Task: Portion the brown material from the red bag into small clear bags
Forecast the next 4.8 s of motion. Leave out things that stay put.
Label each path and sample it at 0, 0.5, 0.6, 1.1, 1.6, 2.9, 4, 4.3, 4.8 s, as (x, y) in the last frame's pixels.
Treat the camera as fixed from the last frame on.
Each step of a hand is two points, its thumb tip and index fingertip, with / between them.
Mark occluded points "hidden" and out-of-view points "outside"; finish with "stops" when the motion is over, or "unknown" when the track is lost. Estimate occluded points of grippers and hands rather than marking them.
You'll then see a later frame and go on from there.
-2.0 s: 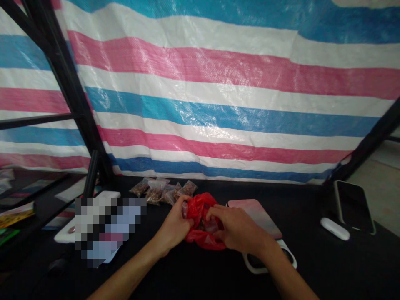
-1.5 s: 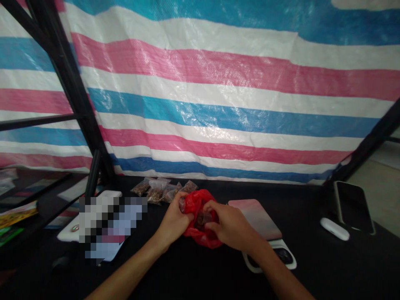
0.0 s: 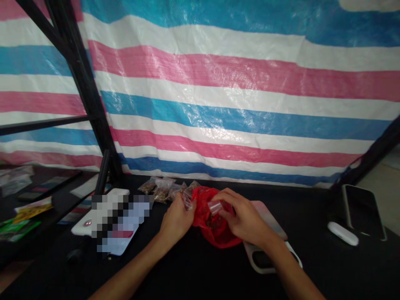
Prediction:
red plastic bag: (217, 222) (218, 222) (218, 224) (213, 222) (212, 222) (215, 227) (213, 220) (211, 220) (208, 220)
small clear plastic scoop cup: (216, 207) (218, 208) (217, 209) (214, 216) (213, 213) (204, 206) (215, 214) (216, 216) (210, 217)
right hand: (223, 211)/(211, 205) (216, 212)/(213, 203) (214, 212)/(211, 204) (220, 223)/(207, 212) (215, 217)/(207, 211) (209, 211)/(204, 203) (221, 221)/(210, 213) (221, 223)/(208, 213) (215, 224)/(202, 214)

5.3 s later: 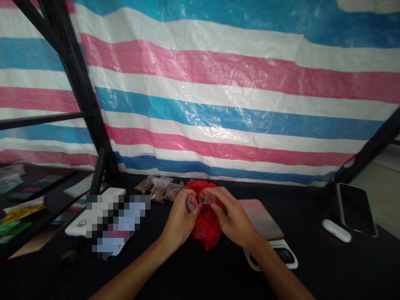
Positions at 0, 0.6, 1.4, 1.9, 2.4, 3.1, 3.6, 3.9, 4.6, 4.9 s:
small clear plastic scoop cup: (207, 197) (201, 208) (210, 215) (208, 213) (209, 213) (200, 205) (211, 206) (211, 211) (210, 206) (205, 213)
left hand: (199, 204)/(198, 199) (205, 209)/(201, 202) (199, 215)/(192, 202) (196, 217)/(195, 205) (197, 219)/(193, 203) (203, 209)/(201, 201) (201, 213)/(194, 212) (199, 223)/(202, 206) (195, 217)/(194, 197) (197, 217)/(194, 200)
right hand: (213, 203)/(204, 192) (208, 210)/(200, 202) (216, 222)/(206, 215) (213, 220)/(205, 210) (215, 222)/(206, 214) (209, 208)/(195, 202) (218, 210)/(206, 204) (219, 217)/(207, 211) (219, 213)/(207, 205) (213, 220)/(202, 213)

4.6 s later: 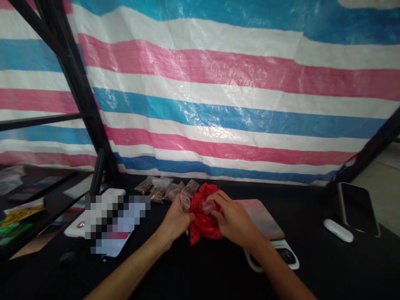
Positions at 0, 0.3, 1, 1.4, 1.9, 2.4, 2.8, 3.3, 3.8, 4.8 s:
red plastic bag: (205, 214) (207, 212) (206, 212) (210, 215) (209, 213) (210, 211) (211, 208) (211, 208) (209, 209) (202, 216)
small clear plastic scoop cup: (209, 206) (204, 213) (209, 209) (207, 212) (206, 210) (208, 209) (200, 206) (213, 192) (219, 200) (210, 206)
small clear zip bag of brown material: (186, 205) (185, 204) (187, 205) (183, 200) (182, 200) (185, 201) (194, 211) (186, 202) (187, 201) (182, 201)
left hand: (194, 217)/(193, 197) (196, 217)/(193, 200) (197, 215)/(193, 199) (192, 211)/(189, 198) (188, 210)/(190, 198) (193, 209)/(193, 198) (202, 210)/(205, 207) (201, 198)/(196, 200) (197, 201)/(189, 198) (192, 211)/(191, 203)
right hand: (218, 213)/(206, 205) (212, 220)/(201, 213) (216, 214)/(206, 207) (214, 218)/(204, 210) (212, 219)/(205, 210) (209, 217)/(204, 205) (209, 209)/(196, 198) (219, 198)/(210, 186) (226, 205)/(215, 195) (212, 211)/(208, 203)

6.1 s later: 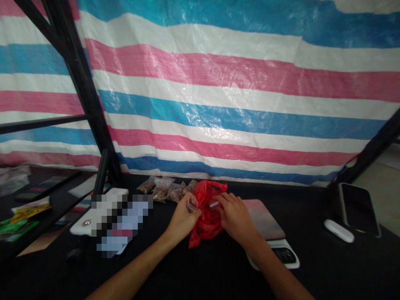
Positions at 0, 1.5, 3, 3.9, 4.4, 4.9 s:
red plastic bag: (207, 212) (211, 211) (215, 229) (217, 230) (210, 245) (210, 245)
small clear zip bag of brown material: (192, 206) (207, 207) (256, 212) (253, 205) (207, 200) (200, 213)
left hand: (199, 211)/(196, 207) (195, 198)/(202, 189) (197, 201)/(205, 200) (209, 214)/(213, 222) (209, 204)/(210, 192) (195, 198)/(208, 202)
right hand: (220, 208)/(211, 200) (208, 205)/(205, 196) (267, 205)/(252, 194) (249, 210)/(243, 198) (209, 206)/(207, 192) (207, 200)/(206, 197)

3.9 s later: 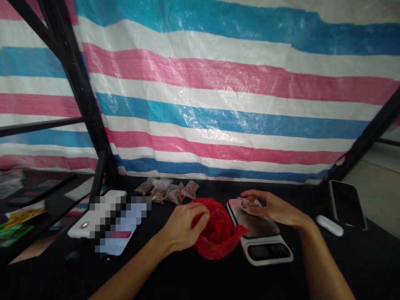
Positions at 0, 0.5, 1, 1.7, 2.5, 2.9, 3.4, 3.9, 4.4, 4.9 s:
red plastic bag: (216, 228) (209, 242) (209, 242) (209, 242) (209, 242) (209, 242) (209, 242) (209, 242) (210, 242) (207, 247)
small clear zip bag of brown material: (250, 204) (205, 200) (199, 212) (203, 207) (204, 207) (204, 208) (205, 209) (208, 203) (207, 196) (207, 196)
left hand: (208, 213)/(211, 221) (207, 203)/(208, 192) (194, 198)/(206, 202) (203, 199)/(208, 198) (202, 197)/(207, 200) (203, 198)/(206, 200) (204, 199)/(206, 201) (199, 196)/(203, 194) (197, 210)/(204, 206) (183, 208)/(194, 205)
right hand: (246, 209)/(240, 197) (207, 205)/(205, 191) (205, 199)/(205, 197) (207, 198)/(206, 198) (208, 198)/(208, 199) (208, 198)/(207, 202) (206, 199)/(206, 203) (213, 192)/(213, 194) (210, 204)/(206, 201) (207, 227)/(197, 218)

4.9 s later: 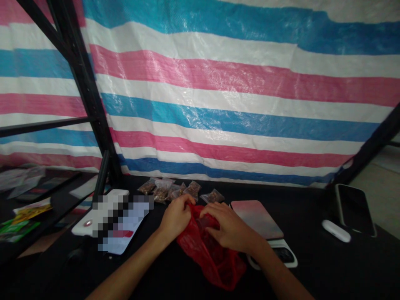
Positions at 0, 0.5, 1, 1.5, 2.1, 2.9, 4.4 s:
red plastic bag: (209, 248) (203, 246) (201, 252) (196, 256) stops
small clear plastic scoop cup: (208, 222) (222, 208) hidden hidden hidden hidden hidden
small empty clear zip bag: hidden hidden hidden (194, 210) (197, 194) (203, 206) (204, 223)
left hand: (185, 208)/(196, 206) (192, 219)/(202, 223) (200, 219)/(213, 223) (204, 195)/(205, 196) (202, 195)/(201, 204) (204, 211)/(202, 216) (190, 218)/(199, 220)
right hand: (209, 227)/(199, 219) (227, 214)/(219, 202) (212, 211)/(207, 213) (214, 202)/(209, 191) (207, 207)/(200, 203) (207, 215)/(202, 211) (205, 219)/(197, 210)

